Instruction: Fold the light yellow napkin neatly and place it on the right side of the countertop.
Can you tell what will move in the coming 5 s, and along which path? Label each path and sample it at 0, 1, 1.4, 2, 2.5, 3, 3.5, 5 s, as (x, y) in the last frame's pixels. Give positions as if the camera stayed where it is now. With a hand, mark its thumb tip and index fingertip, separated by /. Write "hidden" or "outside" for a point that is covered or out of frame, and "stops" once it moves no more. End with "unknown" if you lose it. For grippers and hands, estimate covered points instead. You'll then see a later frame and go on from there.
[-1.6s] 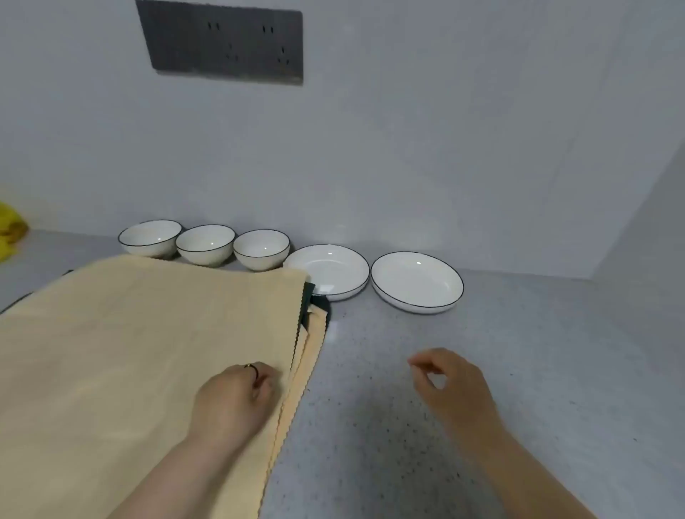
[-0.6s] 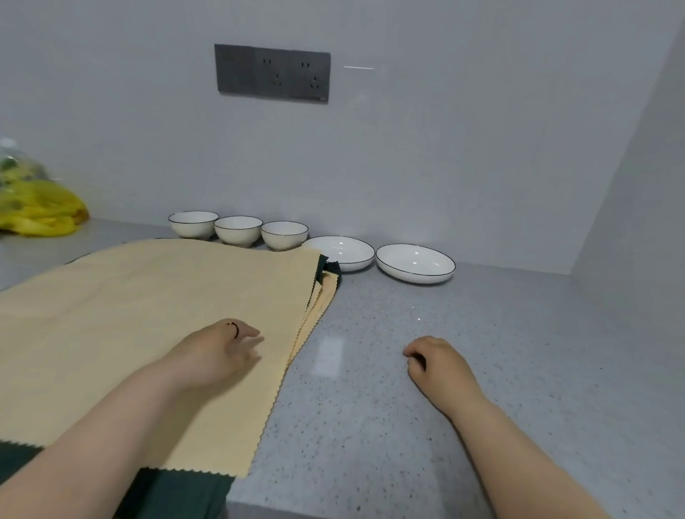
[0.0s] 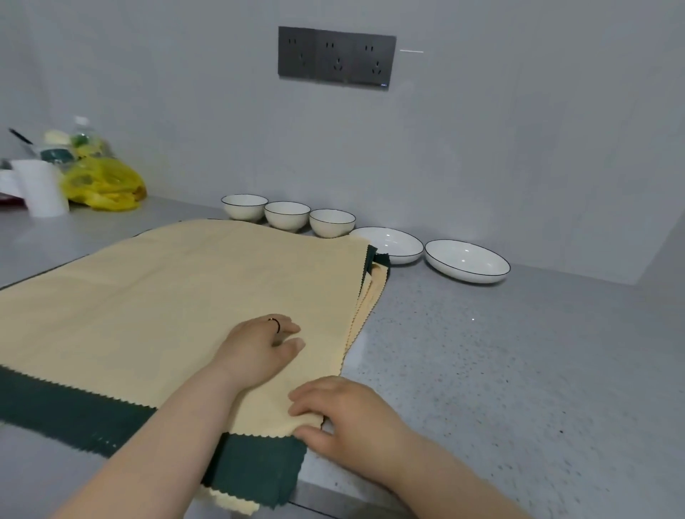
light yellow napkin: (193, 305) (337, 332) (444, 387) (457, 385) (457, 383) (458, 383) (458, 367) (475, 408)
left hand: (302, 334)/(302, 321) (330, 400)/(320, 360) (466, 506)/(444, 430) (326, 323)/(333, 333) (345, 309)/(346, 309) (346, 306)/(345, 312) (351, 260)/(355, 271) (382, 288)/(372, 292)
right hand: (288, 414)/(281, 391) (582, 389)/(598, 427) outside outside (677, 396)/(673, 422) (679, 410)/(672, 423) (633, 325)/(629, 337) (661, 360)/(666, 375)

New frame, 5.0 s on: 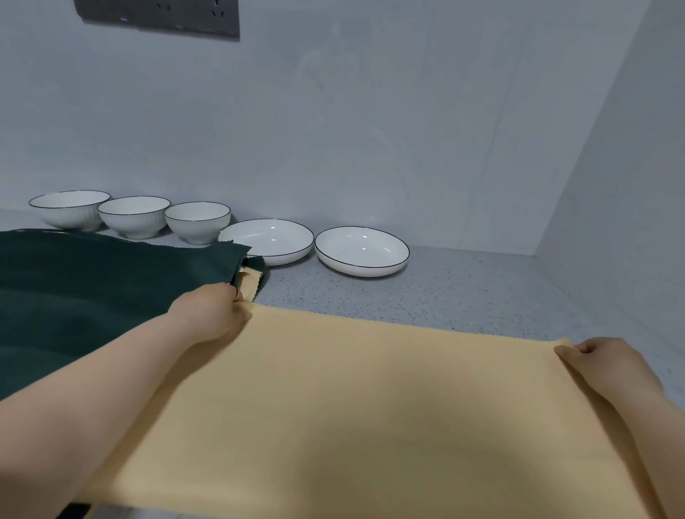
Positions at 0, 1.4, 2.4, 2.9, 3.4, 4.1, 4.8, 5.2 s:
light yellow napkin: (391, 412) (402, 430) (406, 441) (420, 473) (399, 400) (392, 394) (386, 393) (386, 392)
left hand: (246, 303)/(235, 309) (292, 483)/(275, 378) (277, 487)/(327, 425) (283, 454)/(248, 478) (274, 347)/(278, 341) (356, 372)/(355, 331) (344, 385)/(342, 342) (318, 368)/(323, 329)
right hand: (559, 344)/(564, 363) (558, 485)/(573, 413) outside (572, 485)/(576, 501) (491, 369)/(478, 374) (490, 353)/(473, 350) (442, 358)/(427, 341) (354, 360)/(357, 327)

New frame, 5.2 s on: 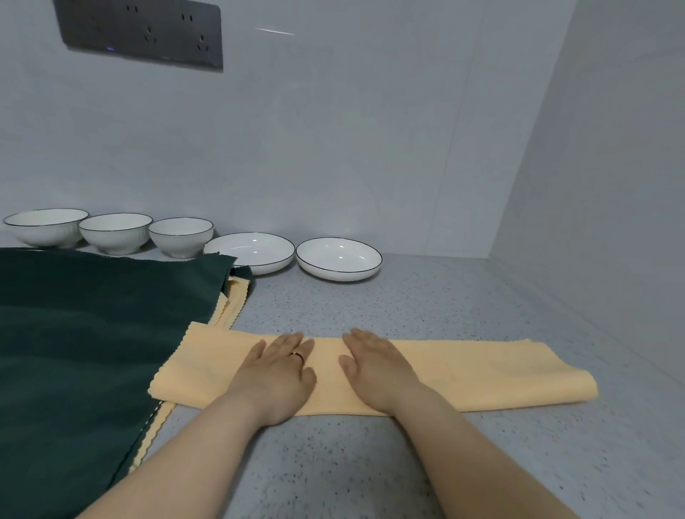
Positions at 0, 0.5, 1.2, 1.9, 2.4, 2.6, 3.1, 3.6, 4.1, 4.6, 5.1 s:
light yellow napkin: (369, 375) (375, 374) (373, 389) (354, 466) outside outside (404, 467) (361, 359) (353, 368) (355, 357) (351, 358)
left hand: (310, 357)/(311, 325) (275, 343)/(269, 316) (272, 365)/(262, 335) outside/(252, 431) outside (258, 466)/(313, 432) (314, 448)/(344, 442) (319, 423)/(269, 445) (330, 391)/(299, 416) (369, 402)/(359, 353) (359, 392)/(354, 352)
right hand: (341, 349)/(341, 323) (501, 349)/(498, 330) (421, 420)/(407, 399) (385, 478)/(374, 403) outside outside outside (379, 308)/(372, 301) (366, 322)/(363, 322) (359, 309)/(362, 317) (375, 362)/(370, 379)

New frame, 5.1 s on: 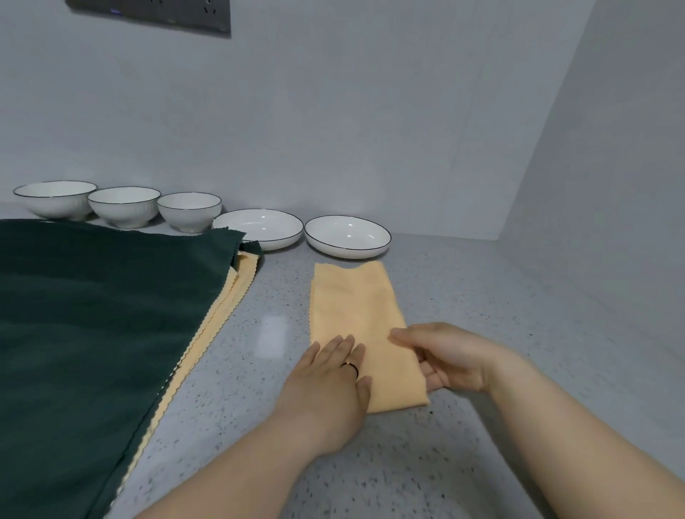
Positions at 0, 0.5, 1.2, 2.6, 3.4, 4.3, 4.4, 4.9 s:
light yellow napkin: (361, 332) (366, 335) (364, 340) (369, 394) (380, 388) (364, 334) (365, 335) (368, 330)
left hand: (369, 364)/(364, 326) (365, 363)/(360, 324) (367, 367)/(360, 326) (375, 423)/(360, 364) (340, 427)/(339, 403) (347, 287)/(337, 265) (357, 297)/(348, 300) (357, 287)/(356, 289)
right hand: (385, 336)/(379, 352) (405, 388)/(407, 365) (360, 302)/(365, 284) (380, 382)/(368, 348) (436, 432)/(403, 406) (386, 317)/(406, 337) (385, 316)/(406, 334) (385, 307)/(391, 269)

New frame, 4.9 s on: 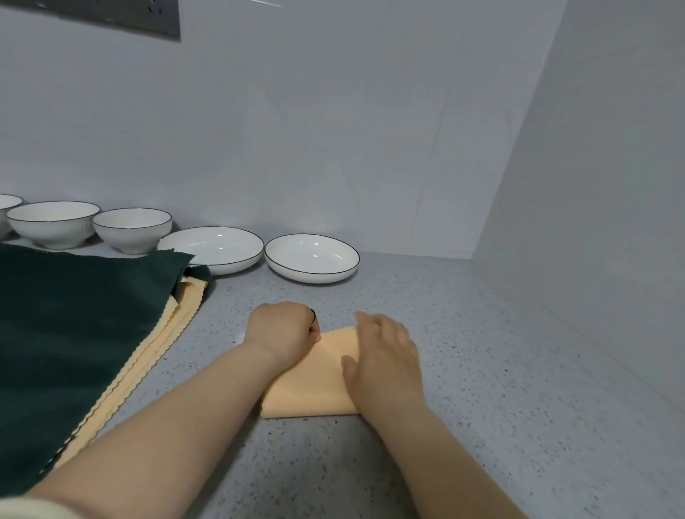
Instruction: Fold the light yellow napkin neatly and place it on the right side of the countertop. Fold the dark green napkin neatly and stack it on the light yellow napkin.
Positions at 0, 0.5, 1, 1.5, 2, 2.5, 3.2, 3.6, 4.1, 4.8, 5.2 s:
light yellow napkin: (324, 375) (329, 367) (333, 367) (346, 369) (352, 357) (435, 329) (511, 305) stops
dark green napkin: (53, 337) (53, 337) (53, 337) (53, 337) (53, 337) (53, 337) (53, 337) (53, 337) (53, 337) outside outside
left hand: (317, 319)/(316, 320) (326, 344)/(332, 321) (333, 351)/(335, 318) (345, 353)/(339, 339) (332, 372)/(347, 353) (380, 338)/(382, 316) (375, 328)/(377, 309) (369, 327)/(371, 326) (141, 450)/(171, 420) outside outside
right hand: (346, 345)/(354, 300) (330, 358)/(341, 326) (339, 360)/(356, 328) (363, 361)/(376, 331) (336, 417)/(342, 354) (412, 358)/(408, 334) (489, 319)/(494, 307) (485, 331)/(480, 317) (339, 394)/(322, 384) outside outside

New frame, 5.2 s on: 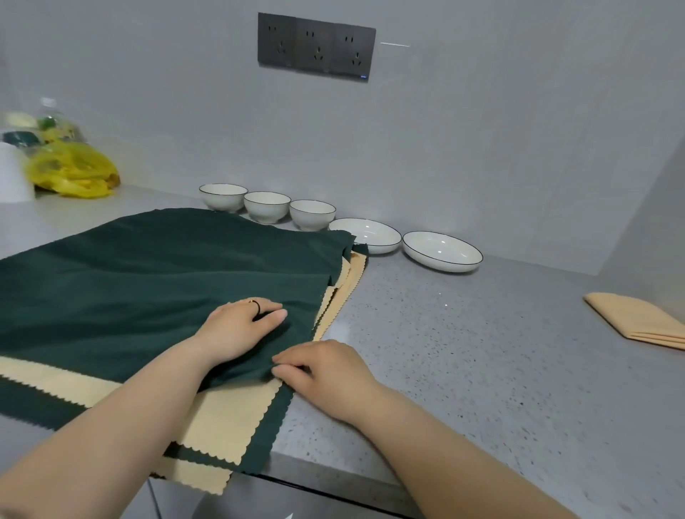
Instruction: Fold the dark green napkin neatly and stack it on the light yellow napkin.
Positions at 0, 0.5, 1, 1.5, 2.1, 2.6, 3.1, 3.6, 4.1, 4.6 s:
dark green napkin: (171, 289) (216, 298) (369, 352) (442, 395) (430, 360) (475, 398) (467, 377) (443, 362) (432, 366) (431, 365)
left hand: (284, 309)/(286, 299) (245, 339)/(254, 327) (335, 392)/(302, 388) (370, 426)/(344, 399) (337, 307)/(334, 307) (394, 328)/(389, 327) (380, 289)/(372, 287) (357, 281)/(354, 284) (352, 275)/(355, 273) (347, 273)/(348, 268)
right hand: (272, 361)/(274, 366) (425, 293)/(443, 326) (648, 389)/(648, 432) outside (586, 358)/(593, 370) (679, 408)/(673, 414) (618, 331)/(645, 341) (600, 337)/(601, 344) stops

